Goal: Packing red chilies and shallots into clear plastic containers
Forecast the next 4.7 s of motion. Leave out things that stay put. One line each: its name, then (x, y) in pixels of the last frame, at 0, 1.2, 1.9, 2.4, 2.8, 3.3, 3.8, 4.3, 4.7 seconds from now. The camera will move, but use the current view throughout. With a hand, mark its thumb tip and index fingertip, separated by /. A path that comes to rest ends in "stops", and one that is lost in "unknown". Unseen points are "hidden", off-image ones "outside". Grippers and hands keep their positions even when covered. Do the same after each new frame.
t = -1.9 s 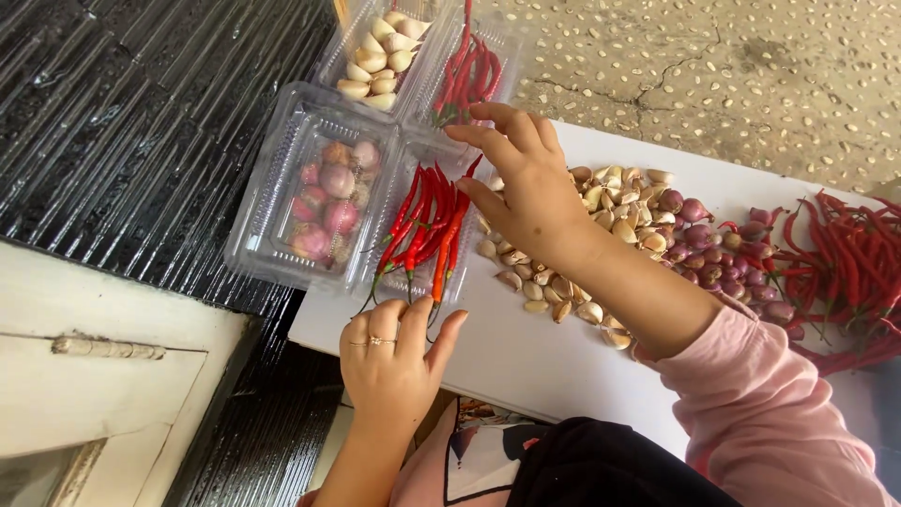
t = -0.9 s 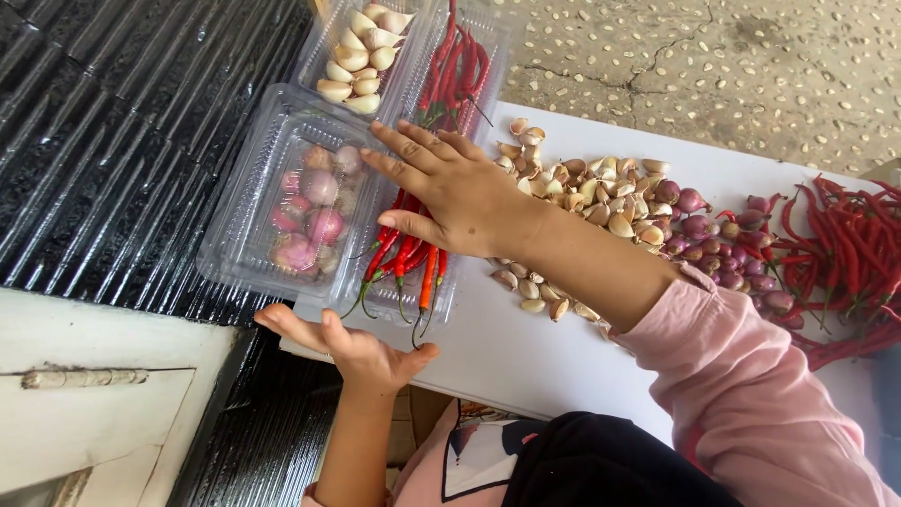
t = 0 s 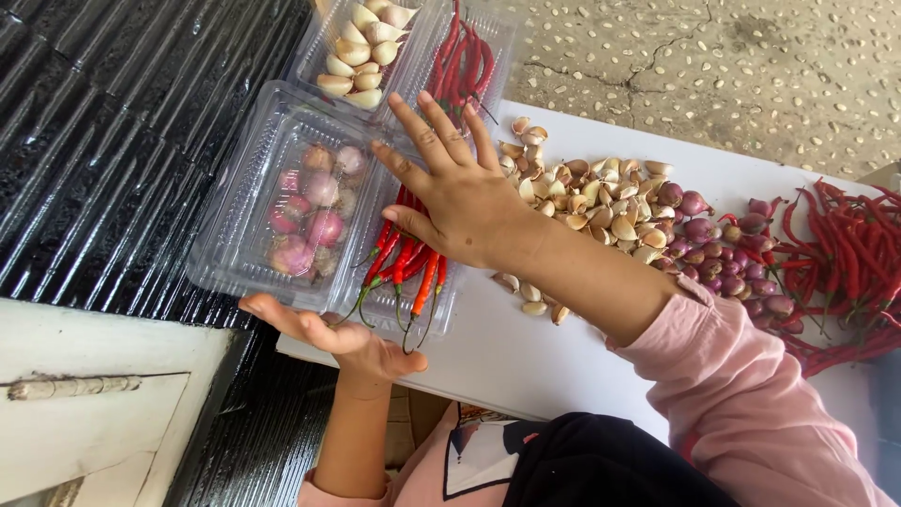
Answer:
clear plastic clamshell container: hidden hidden outside outside outside outside outside outside (791, 212)
left hand: (424, 367)/(302, 317) (440, 399)/(323, 335) (870, 399)/outside (900, 425)/outside (896, 434)/outside (896, 436)/outside outside (802, 222)/(867, 248) (683, 225)/(683, 191)
right hand: (383, 213)/(374, 143) (420, 181)/(399, 131) outside outside outside outside outside outside outside

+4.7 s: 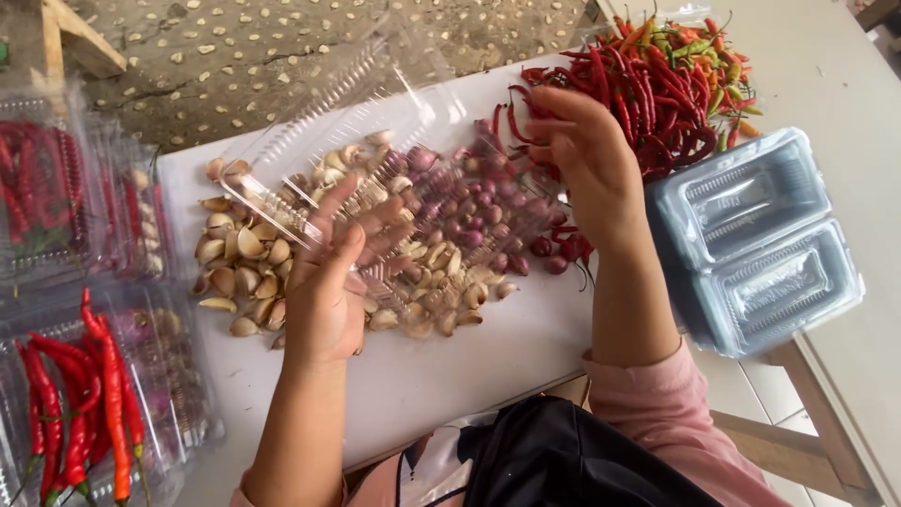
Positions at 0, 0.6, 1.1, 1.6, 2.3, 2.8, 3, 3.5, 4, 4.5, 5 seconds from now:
clear plastic clamshell container: (394, 190) (325, 154) (302, 159) (303, 154) (330, 168) (310, 155) (307, 151) (304, 147) (305, 149) (306, 152) (354, 168)
large round purple shallot: hidden hidden hidden (469, 94) (362, 244) (342, 242) (343, 238) (336, 239) (338, 240) (338, 241) (365, 255)
left hand: (356, 229)/(354, 183) (304, 222)/(296, 170) (259, 230)/(246, 180) (301, 236)/(258, 182) (333, 236)/(317, 189) (280, 229)/(276, 185) (283, 230)/(286, 186) (267, 230)/(272, 186) (271, 230)/(277, 187) (271, 229)/(279, 186) (314, 232)/(341, 189)
right hand: (560, 137)/(546, 100) (431, 147)/(432, 112) (442, 194)/(450, 163) (473, 117)/(486, 94) (373, 266)/(363, 230) (490, 101)/(484, 105) (509, 124)/(503, 114) (436, 173)/(408, 145) (446, 169)/(422, 155) (452, 168)/(431, 153) (429, 169)/(421, 154)

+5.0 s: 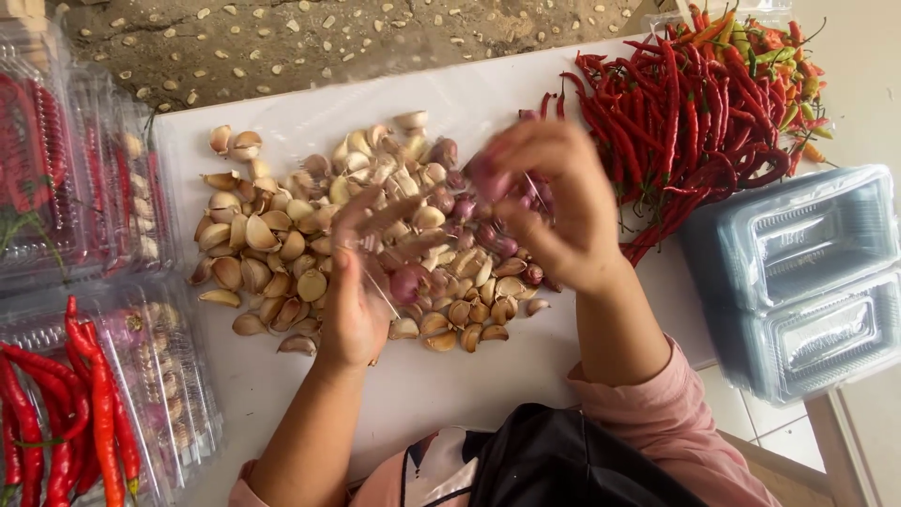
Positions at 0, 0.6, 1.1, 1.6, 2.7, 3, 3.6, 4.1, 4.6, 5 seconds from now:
clear plastic clamshell container: (415, 190) (440, 205) (405, 190) (402, 178) (417, 190) (401, 173) (397, 175) (440, 194) (408, 188) (347, 164)
large round purple shallot: (408, 284) (426, 289) (388, 281) (389, 273) (401, 278) (391, 274) (390, 275) (422, 289) (395, 276) (358, 264)
large pinkish-red shallot: (489, 176) (407, 245) (372, 236) (374, 232) (389, 236) (377, 234) (374, 235) (411, 248) (380, 236) (332, 229)
small reddish shallot: hidden hidden hidden hidden (443, 248) (431, 243) (430, 243) (466, 263) (435, 246) (391, 225)
small purple shallot: hidden hidden hidden hidden hidden hidden hidden (492, 219) (433, 218) (369, 206)
left hand: (348, 249)/(379, 192) (415, 269)/(410, 222) (375, 263)/(354, 194) (371, 251)/(343, 187) (375, 247)/(364, 198) (366, 244)/(345, 192) (365, 246)/(341, 190) (404, 255)/(389, 203) (361, 246)/(353, 199) (310, 241)/(287, 195)
right hand: (500, 193)/(496, 176) (438, 258)/(412, 248) (600, 123)/(584, 112) (543, 164)/(557, 151) (582, 122)/(565, 127) (523, 207)/(535, 189) (528, 193)/(545, 177) (481, 237)/(489, 205) (547, 160)/(552, 154) (540, 222)/(541, 193)

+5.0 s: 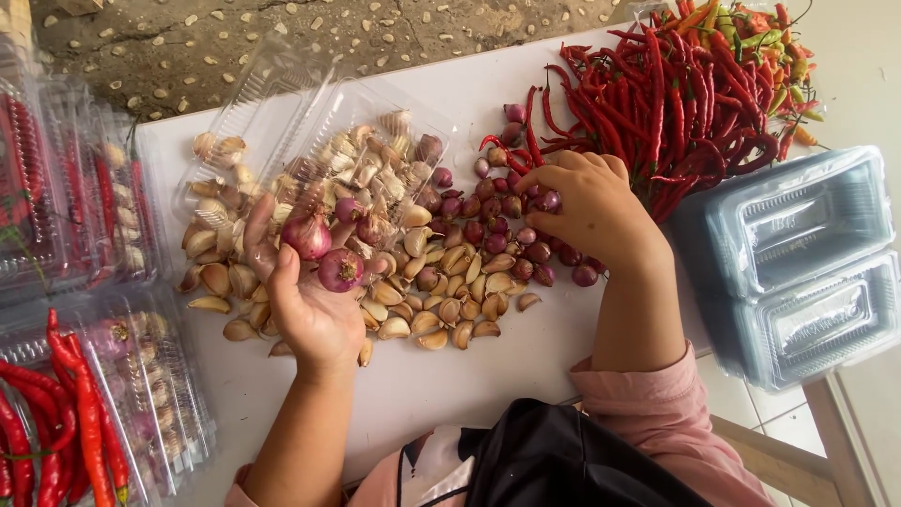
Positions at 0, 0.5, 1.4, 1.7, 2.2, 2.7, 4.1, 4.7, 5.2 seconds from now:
clear plastic clamshell container: (324, 169) (311, 169) (428, 198) (424, 201) (372, 185) (354, 174) (371, 185) (379, 186) (380, 183)
large round purple shallot: (339, 269) (336, 271) (407, 297) (410, 296) (371, 282) (358, 280) (377, 282) stops
large pinkish-red shallot: (306, 235) (298, 240) (394, 255) (396, 254) (345, 243) (326, 244) (353, 246) stops
small reddish shallot: (372, 228) (363, 229) (449, 269) (451, 269) (409, 248) (390, 241) (412, 246) stops
small purple shallot: (348, 210) (339, 210) (437, 243) (438, 245) (390, 228) (367, 223) (392, 227) (393, 236) (388, 239)
small pink shallot: hidden hidden (489, 183) (463, 216) (403, 204) (377, 196) (402, 205) (410, 211) (403, 214)
brownish-red shallot: hidden hidden hidden hidden hidden hidden (539, 126) (442, 223) (439, 222)
left hand: (288, 248)/(265, 202) (276, 254)/(256, 208) (378, 261)/(371, 212) (383, 261)/(377, 214) (318, 253)/(319, 213) (301, 255)/(301, 223) (324, 258)/(318, 218) (335, 260)/(342, 221) (331, 256)/(328, 216)
right hand: (525, 219)/(525, 189) (513, 228)/(516, 195) (484, 217)/(497, 166) (458, 232)/(466, 202) (563, 136)/(562, 115) (526, 157)/(528, 111) (529, 146)/(549, 104) (586, 118)/(590, 88) (501, 151)/(493, 121)

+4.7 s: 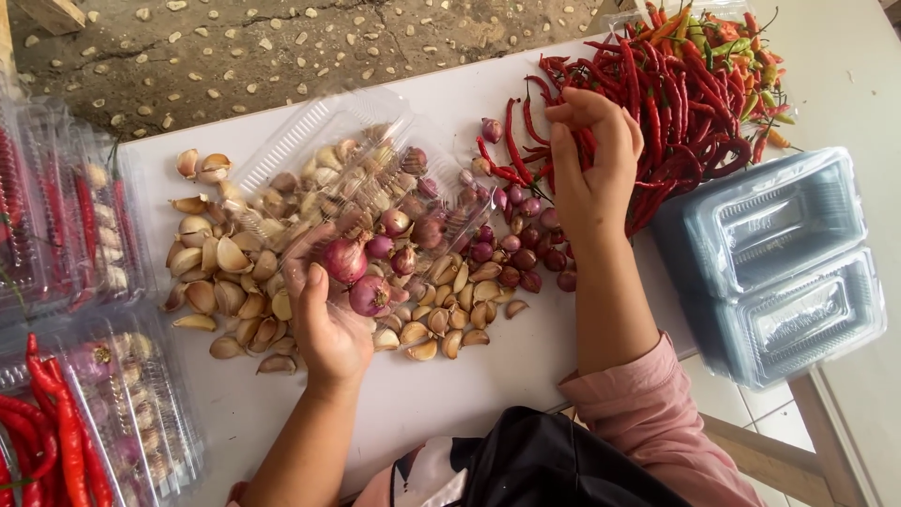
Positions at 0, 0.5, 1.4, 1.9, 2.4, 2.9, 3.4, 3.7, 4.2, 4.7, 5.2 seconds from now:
clear plastic clamshell container: (363, 197) (362, 194) (397, 210) (398, 211) (297, 189) (336, 193) (333, 192) (332, 191) (383, 207) (392, 215) (395, 241)
large round purple shallot: (370, 296) (363, 292) (387, 299) (381, 301) (315, 292) (345, 296) (341, 294) (345, 292) (376, 297) (376, 301) (383, 315)
large pinkish-red shallot: (345, 259) (338, 258) (369, 260) (364, 260) (275, 260) (312, 262) (308, 261) (311, 257) (353, 259) (352, 266) (367, 281)
small reddish shallot: (404, 261) (402, 257) (425, 270) (423, 274) (344, 248) (376, 256) (372, 253) (375, 252) (409, 265) (408, 286) (415, 307)
small purple shallot: (379, 246) (374, 249) (401, 257) (399, 260) (311, 247) (344, 253) (340, 250) (344, 249) (383, 257) (384, 267) (394, 293)
small pink shallot: (394, 221) (387, 224) (418, 236) (420, 243) (324, 219) (360, 228) (356, 227) (359, 226) (401, 236) (404, 247) (413, 273)
brownish-red shallot: (427, 232) (424, 231) (450, 243) (456, 248) (361, 206) (400, 218) (395, 217) (398, 216) (435, 235) (437, 264) (440, 291)
purple shallot: (490, 130) (490, 130) (484, 204) (447, 219) (334, 180) (377, 191) (373, 189) (376, 190) (421, 208) (430, 229) (439, 264)
dark purple shallot: hidden hidden hidden hidden hidden hidden hidden (481, 174) (454, 202) (465, 230) (466, 269)
left hand: (320, 271)/(327, 232) (317, 267)/(313, 228) (340, 267)/(340, 232) (340, 259)/(353, 227) (247, 274)/(246, 232) (278, 280)/(273, 240) (276, 278)/(268, 235) (281, 275)/(267, 234) (325, 266)/(326, 231) (331, 264)/(344, 229) (346, 285)/(353, 254)
right hand: (563, 126)/(565, 97) (484, 160)/(476, 130) (471, 233)/(480, 186) (498, 212)/(490, 189) (569, 128)/(555, 135) (441, 228)/(445, 209) (427, 247)/(449, 223) (482, 179)/(489, 166) (457, 238)/(475, 198) (525, 157)/(505, 132) (472, 201)/(447, 177)

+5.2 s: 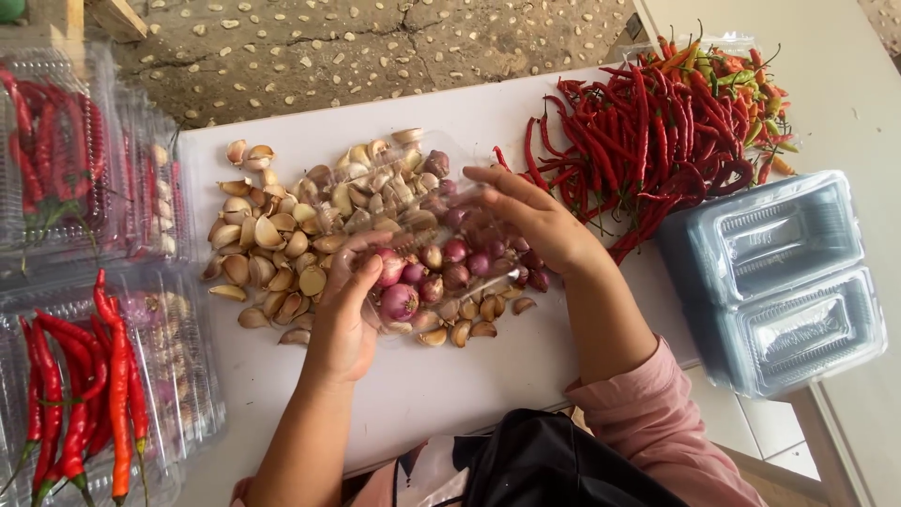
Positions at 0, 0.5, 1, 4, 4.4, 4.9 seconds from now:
clear plastic clamshell container: (415, 232) (414, 230) (441, 312) (75, 157) stops
large round purple shallot: (398, 301) (391, 297) (402, 344) (99, 200) (99, 200) (99, 209)
large pinkish-red shallot: (387, 266) (374, 261) (388, 313) (12, 208) stops
small purple shallot: (412, 273) (402, 264) (413, 321) hidden hidden hidden
purple shallot: (455, 251) (449, 234) (459, 306) hidden hidden hidden
dark purple shallot: (479, 262) (474, 248) (489, 317) (78, 88) (78, 88) (49, 104)
left hand: (371, 260)/(378, 236) (358, 252)/(368, 228) (291, 289)/(394, 279) outside outside outside
right hand: (489, 194)/(468, 173) (506, 172)/(483, 172) (585, 184)/(448, 217) (142, 25)/(106, 14) (70, 60)/(98, 36) (39, 54)/outside

